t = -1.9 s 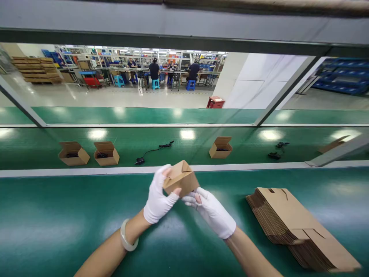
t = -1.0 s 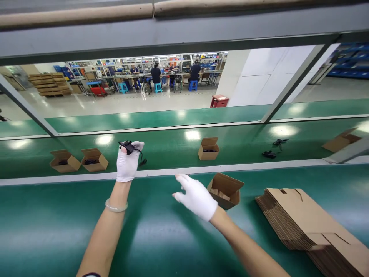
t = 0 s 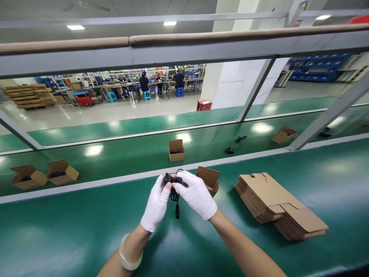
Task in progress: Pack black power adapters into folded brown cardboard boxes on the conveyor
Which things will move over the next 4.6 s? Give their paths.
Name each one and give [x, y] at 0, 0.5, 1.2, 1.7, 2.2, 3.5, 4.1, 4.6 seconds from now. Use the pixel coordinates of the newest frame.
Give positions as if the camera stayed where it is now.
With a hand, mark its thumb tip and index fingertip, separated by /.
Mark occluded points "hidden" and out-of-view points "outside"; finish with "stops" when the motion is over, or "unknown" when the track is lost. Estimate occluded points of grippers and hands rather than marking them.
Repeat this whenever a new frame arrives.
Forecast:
small brown cardboard box: [209, 181] [209, 181] [209, 185] [202, 182] [167, 156] [83, 170] stops
small brown cardboard box: hidden hidden hidden hidden [272, 194] [186, 193] [185, 191] [185, 197]
black power adapter with cord: [171, 182] [203, 171] [208, 180] [203, 179] [169, 157] [81, 166] stops
left hand: [170, 181]/[172, 175] [199, 179]/[197, 167] [199, 188]/[199, 176] [190, 179]/[190, 173] [163, 151]/[161, 150] [183, 190]/[176, 172] [185, 205]/[180, 194] [184, 208]/[179, 199]
right hand: [174, 181]/[169, 179] [207, 174]/[201, 171] [210, 188]/[208, 190] [211, 176]/[209, 179] [265, 174]/[273, 180] [182, 187]/[187, 186] [189, 181]/[179, 175] [185, 196]/[182, 195]

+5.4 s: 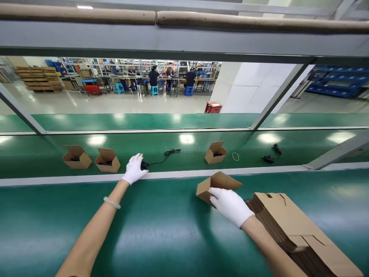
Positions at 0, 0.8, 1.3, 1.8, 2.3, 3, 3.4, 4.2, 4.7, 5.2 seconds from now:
small brown cardboard box: [215, 189] [227, 207] [227, 207] [227, 207] [224, 199] [231, 203] [226, 199] [223, 206] [179, 162] [167, 156]
small brown cardboard box: hidden hidden hidden hidden hidden hidden hidden [315, 229] [299, 226] [283, 209]
black power adapter with cord: [144, 165] [145, 158] [163, 188] [249, 199] [236, 200] [232, 202] [234, 201] [226, 207] [176, 164] [84, 159]
left hand: [151, 170]/[147, 156] [134, 144]/[142, 145] [161, 169]/[160, 160] [202, 187]/[195, 169] [209, 197]/[210, 181] [209, 203]/[212, 188] [207, 201]/[208, 186] [207, 195]/[205, 190] [167, 163]/[167, 158] [173, 166]/[161, 153]
right hand: [213, 194]/[207, 196] [148, 203]/[153, 175] [183, 184]/[180, 175] [226, 180]/[224, 177] [217, 192]/[214, 193] [220, 203]/[218, 206] [225, 210]/[222, 207] [238, 203]/[230, 200] [280, 193]/[288, 200] [278, 178]/[280, 183]

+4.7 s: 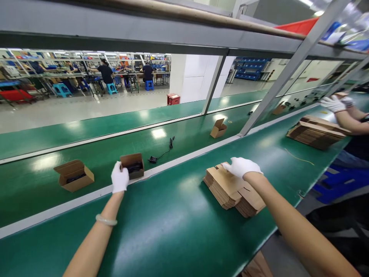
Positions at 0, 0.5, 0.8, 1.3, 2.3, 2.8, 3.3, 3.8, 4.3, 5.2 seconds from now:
small brown cardboard box: [133, 166] outside stops
small brown cardboard box: [235, 185] [221, 179] [160, 185] [138, 217] [136, 216] [138, 230] [116, 194] [171, 177] [175, 178] [175, 178]
black power adapter with cord: [134, 168] outside outside outside outside outside outside outside outside hidden
black power adapter with cord: [153, 159] [153, 159] [153, 159] [153, 159] [153, 159] [153, 159] [153, 159] [45, 198] [34, 177] [38, 192]
left hand: [128, 169]/[128, 164] [128, 172]/[114, 162] [168, 211]/[150, 174] [135, 207]/[135, 188] [141, 223]/[135, 214] [140, 233]/[138, 222] [123, 199]/[112, 182] [62, 196]/[63, 184] [60, 176]/[56, 171] [53, 177]/[69, 173]
right hand: [222, 164]/[228, 167] [215, 154]/[218, 158] [167, 163]/[162, 167] [138, 198]/[147, 190] [142, 193]/[135, 185] [140, 218]/[141, 217] [142, 189]/[137, 191] [171, 187]/[166, 185] [134, 191]/[132, 183] [128, 231]/[119, 229]

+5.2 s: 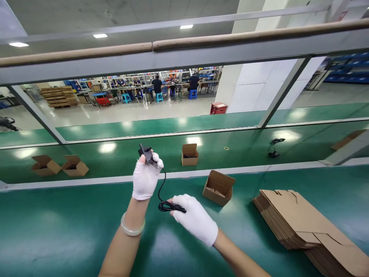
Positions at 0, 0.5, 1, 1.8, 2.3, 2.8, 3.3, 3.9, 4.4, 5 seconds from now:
small brown cardboard box: [219, 188] [219, 188] [219, 188] [222, 186] [219, 182] [199, 161] [136, 156] stops
small brown cardboard box: hidden hidden hidden [314, 210] [314, 210] [314, 210] [317, 219] [234, 184] [214, 199] [213, 196]
black power adapter with cord: [148, 155] [194, 184] [230, 184] [223, 181] [224, 179] [204, 161] [136, 158] stops
left hand: [143, 152]/[150, 152] [187, 186]/[188, 176] [209, 189]/[208, 178] [209, 187]/[209, 176] [209, 185]/[204, 174] [181, 163]/[180, 159] [161, 153]/[154, 149] [214, 195]/[201, 173] [200, 199]/[189, 173] [203, 211]/[197, 200]
right hand: [175, 212]/[168, 207] [194, 185]/[191, 180] [212, 184]/[207, 181] [216, 188]/[214, 186] [222, 191]/[218, 188] [258, 177]/[256, 182] [303, 193]/[311, 199] [232, 170]/[220, 174] [196, 191]/[202, 192] [206, 194]/[195, 183]

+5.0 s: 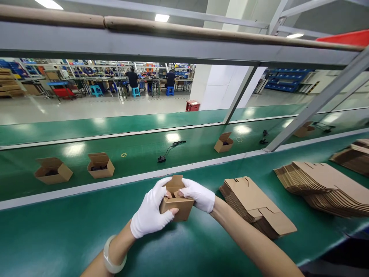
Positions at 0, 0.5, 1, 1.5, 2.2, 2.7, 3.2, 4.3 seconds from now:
small brown cardboard box: [177, 201] [178, 209] [178, 208] [154, 177] [176, 178] [174, 178] [174, 178] [186, 188]
black power adapter with cord: [161, 159] [161, 159] [161, 159] [161, 159] [119, 168] [103, 145] [102, 163] [183, 173]
left hand: [175, 209]/[170, 200] [176, 216]/[175, 201] [178, 216]/[180, 196] [161, 192]/[156, 173] [123, 168]/[119, 164] [100, 140]/[105, 141] [93, 157]/[105, 153] [178, 179]/[172, 165]
right hand: [178, 193]/[168, 182] [178, 201]/[179, 201] [179, 200]/[178, 201] [178, 181]/[175, 186] [180, 187]/[176, 187] [163, 184]/[163, 180] [129, 218]/[124, 202] [188, 171]/[186, 171]

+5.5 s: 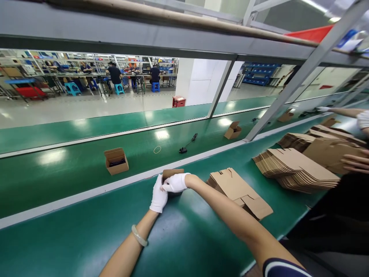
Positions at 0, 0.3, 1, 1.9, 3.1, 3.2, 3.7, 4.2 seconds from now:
small brown cardboard box: [173, 182] [150, 166] [54, 183] stops
small brown cardboard box: [241, 192] [241, 192] [236, 180] [153, 209] [154, 225] [153, 223] [160, 186] [179, 182]
black power adapter with cord: [171, 185] [151, 168] [51, 185] stops
black power adapter with cord: [183, 151] [183, 151] [183, 151] [183, 151] [183, 151] [183, 151] [183, 151] [97, 176]
left hand: [167, 180]/[165, 173] [145, 160]/[143, 157] [126, 157]/[116, 152] [153, 201]/[144, 177] [156, 229]/[153, 214] [156, 227]/[154, 210] [148, 197]/[139, 171] [107, 177]/[105, 172]
right hand: [162, 189]/[166, 192] [215, 165]/[214, 164] [239, 155]/[240, 161] [156, 192]/[162, 190] [156, 213]/[157, 213] [158, 208]/[158, 208] [165, 185]/[162, 187] [179, 190]/[178, 190]

